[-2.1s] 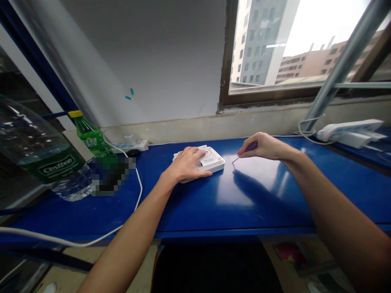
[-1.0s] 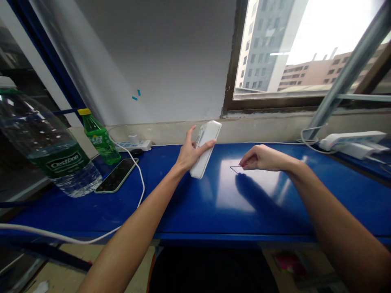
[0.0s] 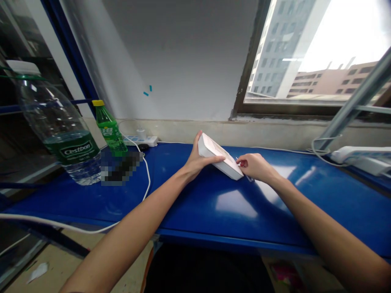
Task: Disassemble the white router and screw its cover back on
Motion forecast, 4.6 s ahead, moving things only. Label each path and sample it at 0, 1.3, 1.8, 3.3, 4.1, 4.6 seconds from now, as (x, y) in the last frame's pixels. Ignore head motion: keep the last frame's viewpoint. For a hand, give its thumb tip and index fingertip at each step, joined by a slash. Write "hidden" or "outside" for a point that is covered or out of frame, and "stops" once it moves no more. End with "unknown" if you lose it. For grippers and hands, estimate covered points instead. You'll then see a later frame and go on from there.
right hand: (242, 168)/(235, 165) (241, 163)/(241, 165) (239, 162)/(240, 164) (231, 161)/(244, 165) stops

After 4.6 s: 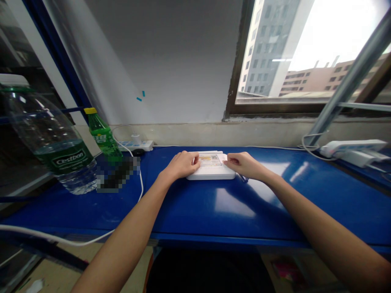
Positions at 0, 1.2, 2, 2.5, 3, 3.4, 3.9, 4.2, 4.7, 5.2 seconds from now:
white router: (210, 165) (205, 169) (213, 156) (200, 152) (212, 160) (211, 166) (212, 167) (212, 167) (208, 170) (206, 170)
purple-handled screwdriver: (240, 175) (241, 170) (237, 167) (236, 165) (238, 167) (238, 166) (238, 164) (236, 159) (237, 152) (238, 155)
left hand: (199, 163)/(196, 165) (212, 186)/(211, 154) (223, 156)/(203, 130) (208, 149)/(179, 132) (199, 145)/(192, 139) (205, 159)/(200, 152) (212, 163)/(202, 154) (226, 179)/(223, 160) (223, 186)/(220, 162) (231, 178)/(225, 161)
right hand: (224, 162)/(237, 165) (234, 168)/(234, 166) (235, 170)/(231, 167) (235, 169)/(231, 167) (236, 169)/(232, 167) (236, 166)/(232, 164) (235, 164)/(237, 164) (236, 158)/(235, 159) (234, 151)/(233, 153) (238, 154)/(237, 156)

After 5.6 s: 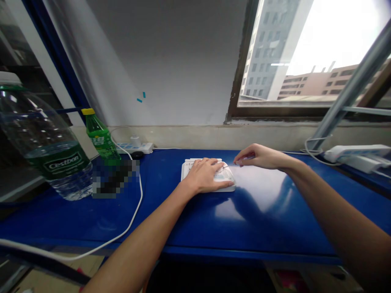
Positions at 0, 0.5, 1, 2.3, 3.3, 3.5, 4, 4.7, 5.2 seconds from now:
purple-handled screwdriver: (238, 162) (238, 156) (235, 153) (228, 155) stops
left hand: (235, 185)/(227, 165) (232, 185)/(225, 164) (233, 184)/(225, 163) (225, 185)/(218, 165) stops
right hand: (239, 163)/(235, 165) (237, 158)/(234, 161) (235, 156)/(232, 160) (220, 154)/(220, 148) (224, 151)/(218, 143) (221, 150)/(219, 145) (220, 151)/(218, 148) (220, 149)/(215, 142) (221, 150)/(215, 140)

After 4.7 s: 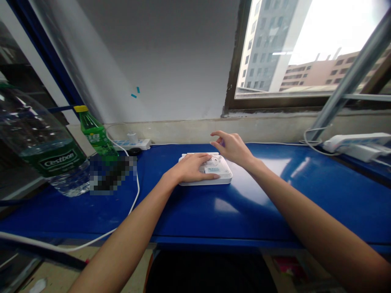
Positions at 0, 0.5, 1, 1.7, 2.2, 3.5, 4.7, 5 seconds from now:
right hand: (216, 142)/(210, 136) (217, 144)/(211, 133) (218, 145)/(213, 134) (221, 149)/(214, 134) (221, 148)/(214, 134) stops

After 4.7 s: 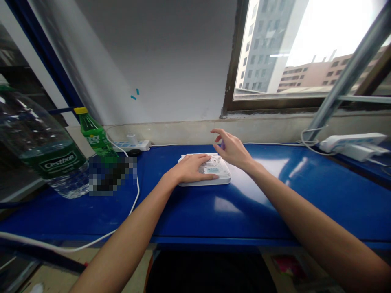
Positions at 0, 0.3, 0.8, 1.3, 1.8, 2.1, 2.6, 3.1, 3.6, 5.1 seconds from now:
purple-handled screwdriver: (222, 146) (222, 146) (222, 146) (221, 146) (222, 146) (221, 146) (221, 149) (225, 144) (224, 143) (257, 140)
tiny dark screw: hidden hidden hidden hidden hidden hidden hidden hidden (216, 160) (233, 164)
left hand: (219, 178)/(213, 158) (219, 178)/(212, 157) (219, 178)/(212, 157) (219, 178)/(212, 158) (219, 177)/(212, 157) (219, 178)/(212, 157) (219, 177)/(214, 159) (219, 177)/(213, 158) (219, 167)/(214, 157) (234, 160)/(235, 161)
right hand: (218, 146)/(211, 132) (218, 147)/(211, 132) (220, 147)/(211, 134) (219, 147)/(211, 133) (218, 145)/(211, 134) (218, 147)/(211, 133) (218, 151)/(210, 133) (220, 147)/(215, 127) (218, 144)/(220, 124) (251, 143)/(248, 123)

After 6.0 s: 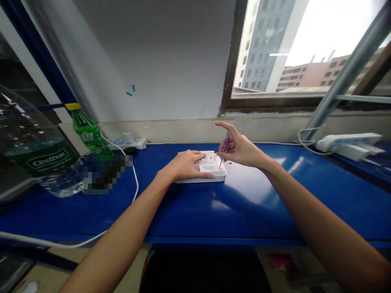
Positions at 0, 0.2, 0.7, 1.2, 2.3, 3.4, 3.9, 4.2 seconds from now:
right hand: (219, 155)/(215, 124) (219, 154)/(216, 122) (214, 156)/(213, 145) (216, 148)/(205, 137) (217, 152)/(207, 133) (218, 152)/(207, 132) (219, 152)/(207, 135) (218, 151)/(205, 138)

